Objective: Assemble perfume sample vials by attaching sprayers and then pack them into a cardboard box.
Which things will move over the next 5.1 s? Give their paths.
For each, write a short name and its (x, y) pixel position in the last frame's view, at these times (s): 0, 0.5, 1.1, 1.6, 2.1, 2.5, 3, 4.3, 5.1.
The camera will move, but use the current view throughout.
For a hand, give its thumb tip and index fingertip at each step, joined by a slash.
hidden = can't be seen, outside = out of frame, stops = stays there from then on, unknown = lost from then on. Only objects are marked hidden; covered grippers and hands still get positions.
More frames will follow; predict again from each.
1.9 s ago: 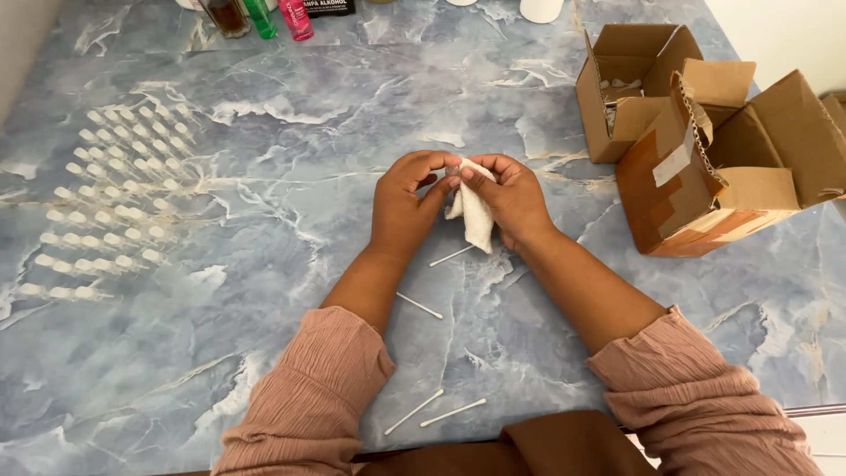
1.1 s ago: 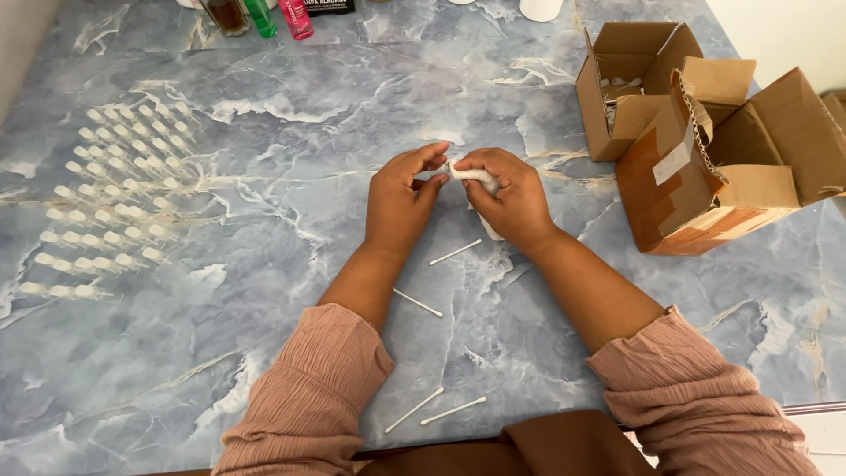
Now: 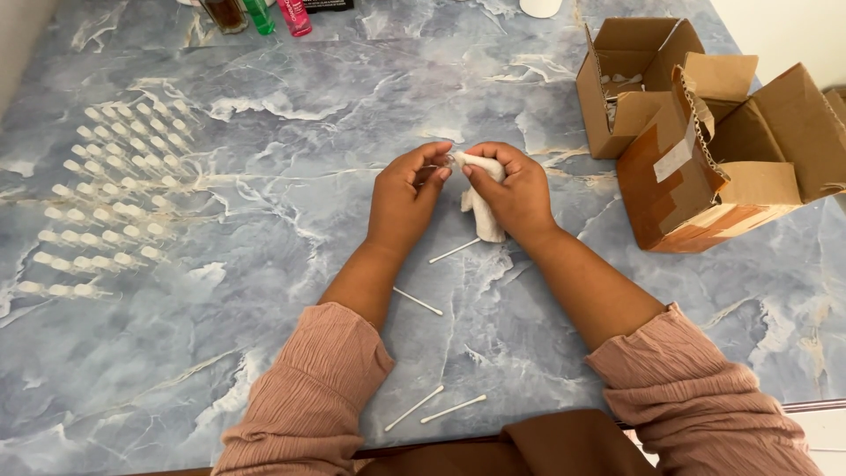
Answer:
white wiping cloth: (484, 202) (472, 203) (475, 204) (491, 215) (474, 286) stops
white cotton swab: (453, 250) (453, 250) (453, 250) (453, 250) (453, 250) (470, 249) (454, 257) (469, 167) (473, 165)
right hand: (469, 167)/(468, 153) (459, 169)/(452, 147) (462, 164)/(457, 157) (467, 196)/(456, 183) (448, 238)/(439, 233) (463, 241)/(463, 239) (462, 254)/(469, 251) (485, 171)/(496, 172) (476, 169)/(477, 162)

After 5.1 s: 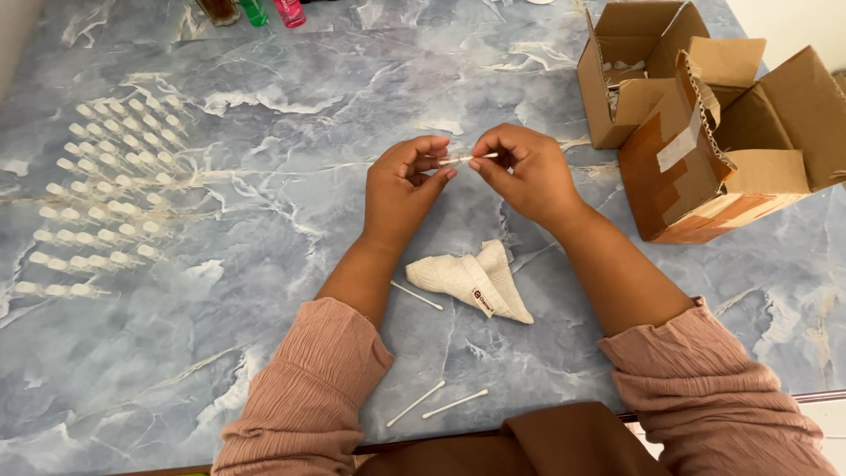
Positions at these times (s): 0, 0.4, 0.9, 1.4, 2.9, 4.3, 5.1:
white cotton swab: (471, 157) (467, 160) (465, 163) (463, 161) (454, 168) stops
right hand: (475, 162)/(476, 154) (470, 156)/(461, 152) (472, 160)/(467, 160) stops

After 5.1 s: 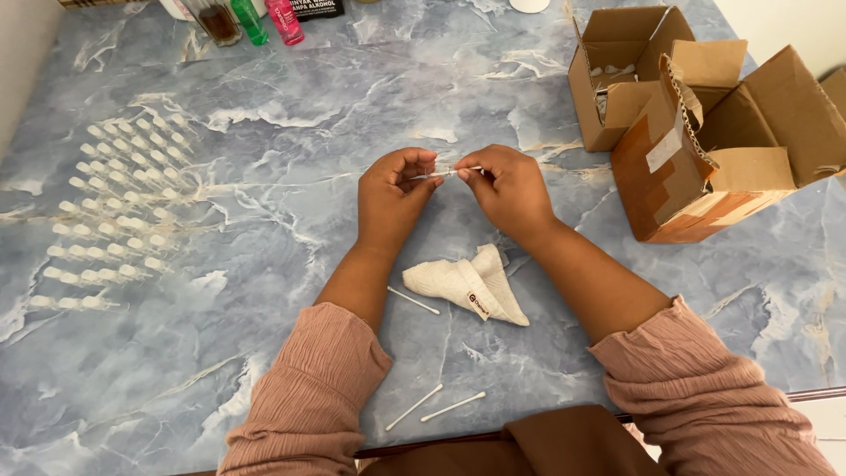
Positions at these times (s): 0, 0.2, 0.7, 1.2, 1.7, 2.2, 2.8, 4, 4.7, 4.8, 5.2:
small clear glass vial: (428, 175) (428, 171) (416, 162) (419, 158) (428, 158) (444, 163) stops
white cotton swab: (449, 172) (462, 165) (473, 167) (454, 245) stops
left hand: (441, 177)/(432, 158) (440, 176)/(430, 157) (429, 167)/(425, 148) (430, 165)/(425, 148) (436, 163)/(431, 149) (435, 174)/(440, 149) (434, 183)/(439, 159) (412, 179)/(410, 136) (595, 31)/(621, 5) (619, 27)/(632, 15) (611, 65)/(613, 66)
right hand: (462, 167)/(457, 167) (470, 163)/(465, 164) (481, 162)/(475, 161) (450, 211)/(448, 201) (457, 172)/(447, 154) (463, 177)/(453, 158) (461, 188)/(452, 168) (483, 168)/(471, 147) outside outside (629, 77)/(635, 77)

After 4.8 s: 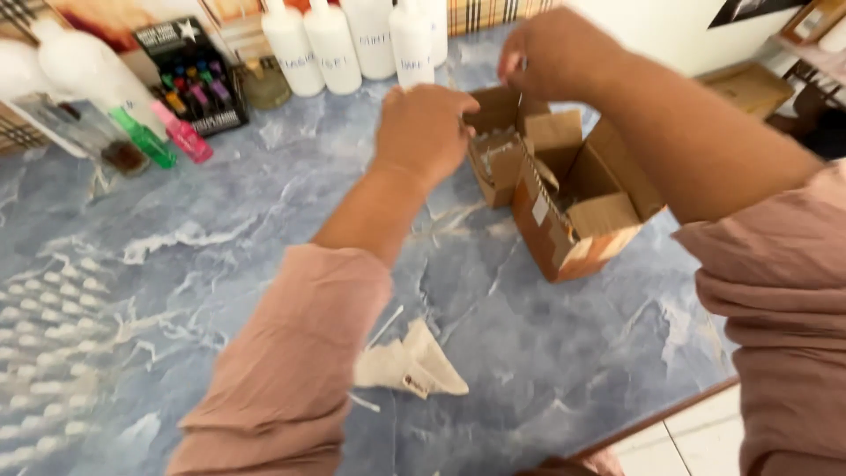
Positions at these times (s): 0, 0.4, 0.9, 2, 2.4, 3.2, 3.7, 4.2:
white cotton swab: (386, 325) (386, 325) (386, 325) (386, 325) (386, 325) (375, 318) (362, 288) (363, 290)
small white sprayer top: hidden hidden hidden (399, 230) (372, 295) (330, 281) (339, 284) (342, 286)
left hand: (467, 123)/(477, 110) (477, 145)/(482, 142) (462, 153)/(474, 154) (387, 246)/(391, 235) (366, 315)/(367, 303) (329, 287)/(330, 276) (331, 286)/(340, 275) (339, 287)/(344, 275)
right hand: (520, 71)/(505, 85) (505, 141)/(511, 138) (504, 162)/(505, 152) (406, 223)/(408, 209) (386, 294)/(374, 280) (380, 309)/(388, 306) (373, 286)/(377, 289) (373, 287)/(370, 288)

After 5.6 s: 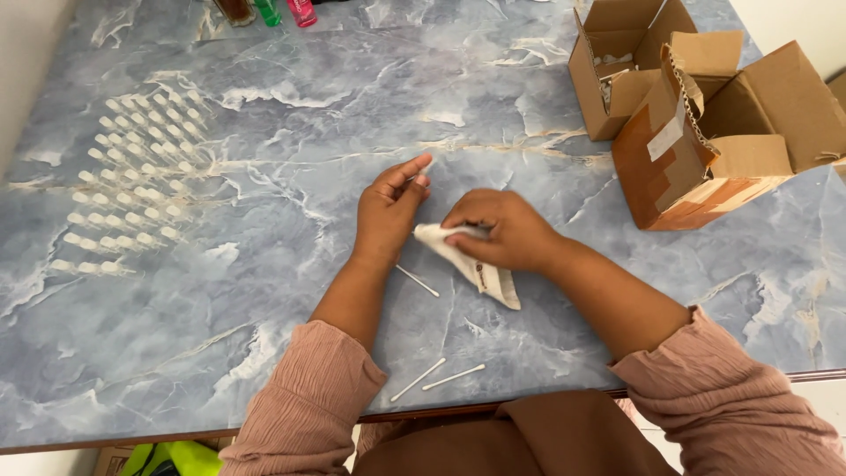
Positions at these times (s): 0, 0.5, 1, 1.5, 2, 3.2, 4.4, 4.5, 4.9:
white wiping cloth: (476, 266) (481, 228) (485, 230) (485, 231) (486, 231) (487, 248) stops
small white sprayer top: (423, 172) (443, 186) (447, 187) (447, 187) (448, 186) (455, 178) (454, 137) stops
left hand: (423, 177)/(426, 155) (453, 203)/(450, 167) (450, 202)/(448, 171) (449, 192)/(451, 175) (448, 192)/(449, 169) (454, 187)/(449, 172) (452, 157)/(452, 143) stops
right hand: (444, 239)/(441, 231) (465, 198)/(463, 182) (471, 195)/(467, 183) (470, 199)/(463, 185) (468, 199)/(463, 186) (460, 188)/(455, 166) (450, 142)/(450, 128) (450, 142)/(448, 128) (456, 142)/(449, 142)

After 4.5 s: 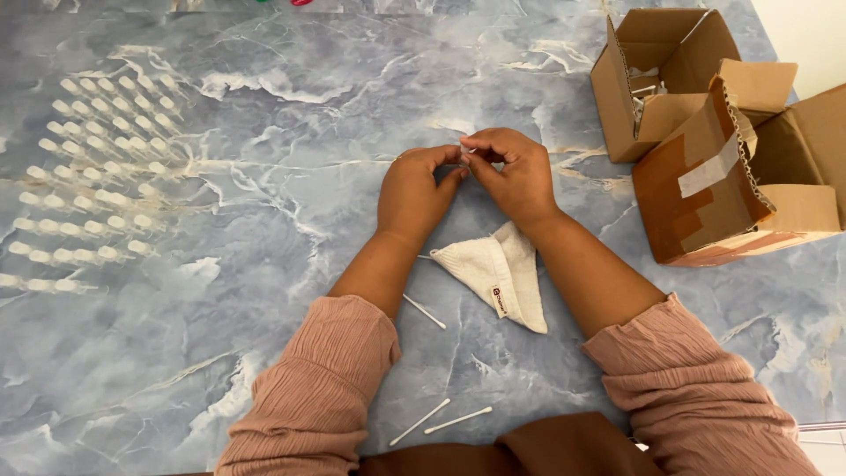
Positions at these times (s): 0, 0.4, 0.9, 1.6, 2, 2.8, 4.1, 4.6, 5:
small clear glass vial: (464, 160) (464, 165) (465, 156) (496, 129) (486, 135) (490, 134) (389, 73) (76, 257) (95, 305)
small white sprayer top: (468, 149) (464, 151) (463, 146) (504, 100) (487, 112) (489, 112) (395, 58) (57, 241) (84, 294)
left hand: (465, 173)/(466, 156) (465, 172)/(467, 155) (470, 169)/(468, 156) (462, 150)/(479, 140) (480, 160)/(482, 131) (470, 146)/(475, 125) (377, 107)/(368, 69) (64, 273)/(46, 252) (92, 318)/(77, 306)
right hand: (463, 154)/(463, 139) (471, 155)/(463, 155) (471, 188)/(462, 143) (480, 152)/(507, 89) (473, 159)/(487, 107) (483, 151)/(486, 105) (377, 83)/(392, 80) (106, 257)/(81, 242) (135, 304)/(100, 287)

